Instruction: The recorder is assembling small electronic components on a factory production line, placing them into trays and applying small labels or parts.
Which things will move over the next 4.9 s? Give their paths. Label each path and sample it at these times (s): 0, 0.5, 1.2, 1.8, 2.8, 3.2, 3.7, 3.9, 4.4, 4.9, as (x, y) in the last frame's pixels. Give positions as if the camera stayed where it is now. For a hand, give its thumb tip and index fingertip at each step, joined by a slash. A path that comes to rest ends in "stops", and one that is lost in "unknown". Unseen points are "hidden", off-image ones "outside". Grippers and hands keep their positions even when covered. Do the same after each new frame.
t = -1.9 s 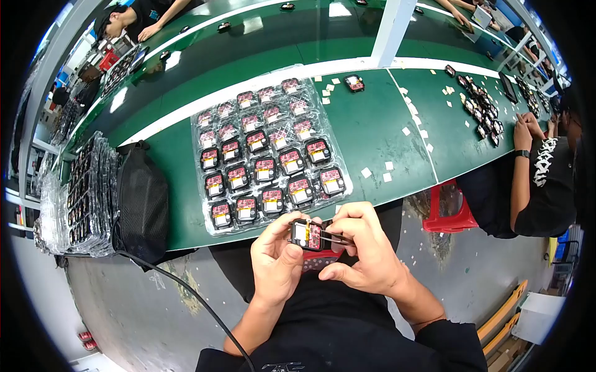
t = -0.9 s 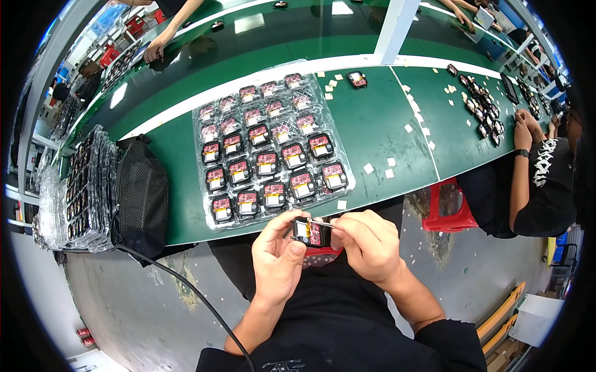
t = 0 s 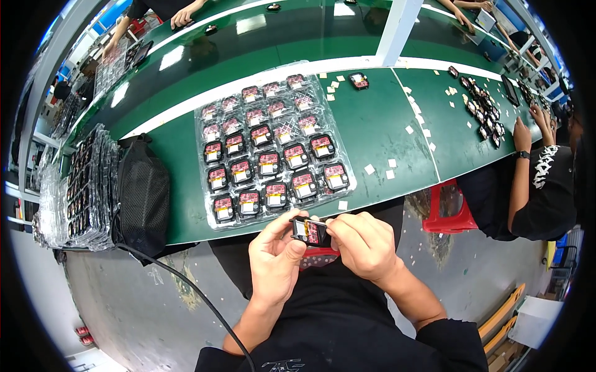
metal tweezers: (321, 223) (303, 224) (304, 223) hidden (373, 131) (378, 159) (366, 236) (353, 226) (333, 224) (333, 225)
black watch case with red circuit board: (306, 231) (290, 233) (286, 238) (282, 156) (287, 121) (285, 123) stops
black watch case with red circuit board: (359, 82) (359, 82) (359, 82) (360, 95) (373, 127) (369, 140) (324, 224) (314, 227) (317, 232) (321, 235)
left hand: (301, 245)/(297, 208) (285, 249)/(278, 210) (282, 250)/(275, 212) (293, 168)/(282, 152) (295, 137)/(292, 134) (290, 136)/(288, 129) (307, 230)/(327, 196) (306, 241)/(307, 201) (319, 250)/(305, 208) (326, 253)/(311, 212)
right hand: (334, 231)/(333, 220) (320, 230)/(317, 221) (319, 221)/(317, 217) (356, 105)/(363, 98) (370, 136)/(375, 122) (369, 161)/(377, 126) (344, 242)/(352, 199) (342, 236)/(346, 214) (339, 231)/(347, 218) (341, 234)/(345, 221)

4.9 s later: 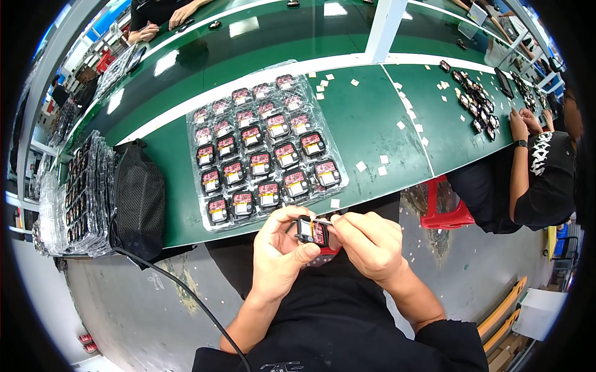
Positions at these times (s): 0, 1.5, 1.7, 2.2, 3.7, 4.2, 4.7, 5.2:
metal tweezers: (325, 222) (329, 217) (370, 202) (380, 179) (371, 81) stops
black watch case with red circuit board: (313, 232) (320, 226) (316, 210) (303, 120) stops
bunch of black watch cases: (484, 121) (484, 121) (484, 121) (484, 121) (474, 110) (468, 116) (434, 119) (388, 123)
left hand: (319, 251)/(303, 210) (327, 243)/(308, 204) (328, 228)/(305, 189) (309, 128)/(301, 118) (329, 263)/(334, 245) (335, 268)/(342, 251) stops
right hand: (335, 232)/(337, 218) (335, 227)/(338, 217) (366, 205)/(371, 198) (377, 189)/(380, 175) (466, 120)/(485, 101) (452, 132)/(466, 107) (405, 143)/(419, 113) (367, 149)/(381, 109)

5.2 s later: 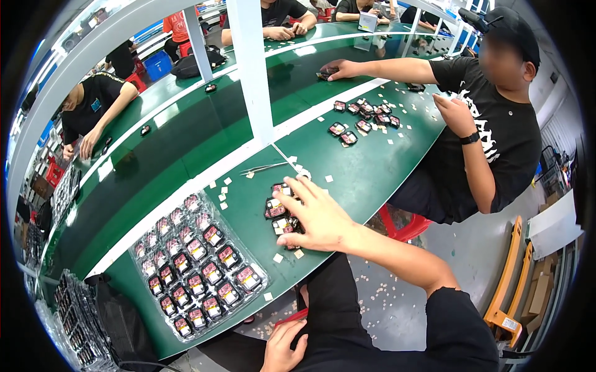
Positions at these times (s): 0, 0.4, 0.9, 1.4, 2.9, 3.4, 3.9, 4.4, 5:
metal tweezers: (264, 167) (264, 167) (264, 167) (264, 167) (264, 167) (264, 167) (264, 167) (264, 167) (255, 204)
bunch of black watch cases: (364, 118) (360, 119) (354, 125) (329, 159) (285, 181) stops
black watch case with red circuit board: (339, 106) (339, 106) (339, 106) (339, 106) (339, 106) (339, 106) (327, 112) (303, 142) (277, 156)
left hand: (305, 335)/(303, 322) (299, 333)/(297, 321) (295, 330)/(291, 317) (298, 332)/(294, 318) (325, 265)/(321, 248) (326, 265)/(320, 248) (326, 264)/(321, 248) (291, 215)/(294, 196) (244, 174)/(247, 165)
right hand: (281, 237)/(281, 193) (370, 111)/(385, 97) (347, 126)/(350, 103) (321, 168)/(322, 139) (333, 133)/(358, 119) (359, 130)/(388, 113) (324, 121)/(328, 102) (302, 152)/(299, 142) (280, 165)/(280, 153)

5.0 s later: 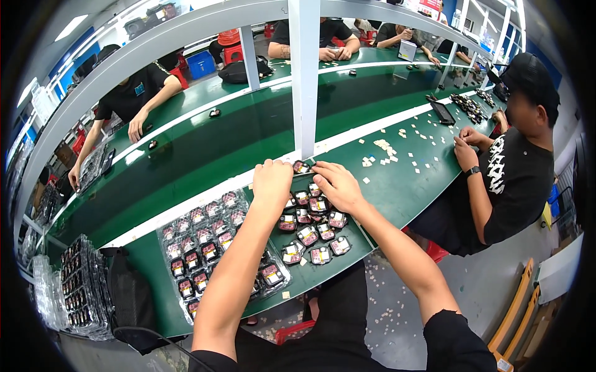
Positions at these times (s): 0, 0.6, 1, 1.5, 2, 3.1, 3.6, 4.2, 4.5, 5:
metal tweezers: (291, 209) (276, 250) (291, 254) (300, 250) (274, 353) (264, 316) (264, 315) (266, 315) stops
black watch case with red circuit board: (315, 169) (295, 174) stops
black watch case with red circuit board: (292, 253) (292, 253) (292, 253) (298, 241) (259, 322) (245, 327) (246, 326) stops
left hand: (281, 181)/(285, 173) (255, 269)/(260, 251) (275, 307)/(270, 293) (272, 327)/(266, 317) (260, 322)/(266, 312) (249, 342)/(236, 311) unknown
right hand: (315, 178)/(316, 168) (292, 262)/(274, 233) (311, 259)/(300, 246) (301, 253)/(294, 226) (266, 334)/(252, 314) (285, 317)/(271, 307) (285, 312)/(272, 309) stops

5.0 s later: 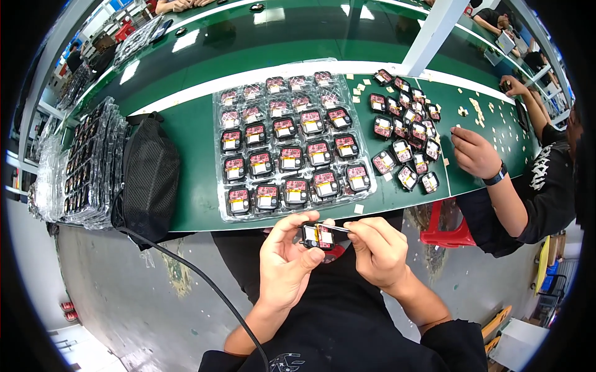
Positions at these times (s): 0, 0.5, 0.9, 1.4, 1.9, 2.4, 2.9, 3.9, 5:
metal tweezers: (336, 228) (334, 229) (336, 228) (333, 228) (382, 174) (376, 204) (385, 226) (358, 228) (355, 230)
black watch case with red circuit board: (318, 236) (316, 236) (316, 236) (319, 235) (242, 158) (227, 115) (232, 113) stops
black watch case with red circuit board: (383, 162) (383, 162) (383, 162) (383, 162) (383, 162) (385, 187) (392, 194) (345, 234) (348, 238)
left hand: (319, 253)/(304, 214) (322, 254)/(305, 214) (315, 253)/(304, 213) (324, 253)/(307, 214) (256, 167)/(236, 145) (236, 119)/(225, 115) (298, 167)/(290, 144) (335, 249)/(335, 208) (346, 254)/(337, 214)
right hand: (350, 231)/(349, 224) (351, 231)/(349, 225) (352, 229)/(352, 222) (353, 232)/(351, 225) (381, 182)/(387, 166) (378, 205)/(385, 191) (383, 205)/(395, 194) (367, 237)/(372, 221) (363, 236)/(365, 226)

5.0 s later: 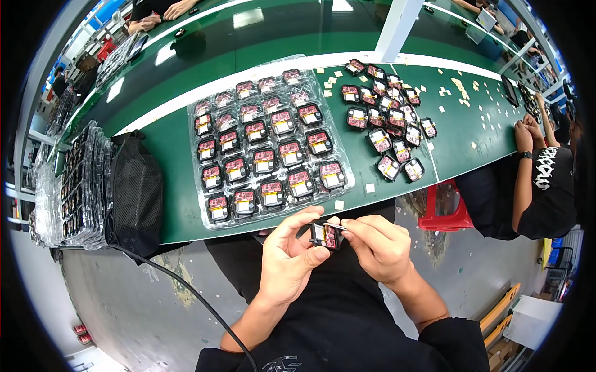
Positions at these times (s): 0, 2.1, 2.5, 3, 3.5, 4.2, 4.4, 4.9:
metal tweezers: (336, 226) (357, 275) (332, 233) (330, 234) (331, 234) (354, 215) (408, 181) (410, 191)
black watch case with red circuit board: (324, 236) (226, 115) (226, 115) (226, 115) (226, 115) (226, 115) (226, 115) hidden
black watch case with red circuit board: (387, 167) (334, 260) (312, 237) (316, 240) (320, 243) (308, 236) (288, 204) (248, 102)
left hand: (326, 252)/(315, 212) (319, 244)/(347, 236) (308, 252)/(307, 211) (320, 259)/(307, 218) (330, 262)/(314, 220) (322, 259)/(298, 217) (309, 220)/(276, 187) (262, 104)/(246, 103)
right hand: (345, 231)/(345, 221) (335, 277)/(351, 253) (341, 243)/(342, 228) (341, 239)/(344, 231) (338, 240)/(341, 231) (360, 221)/(365, 210) (402, 183)/(415, 168) (403, 187)/(415, 178)

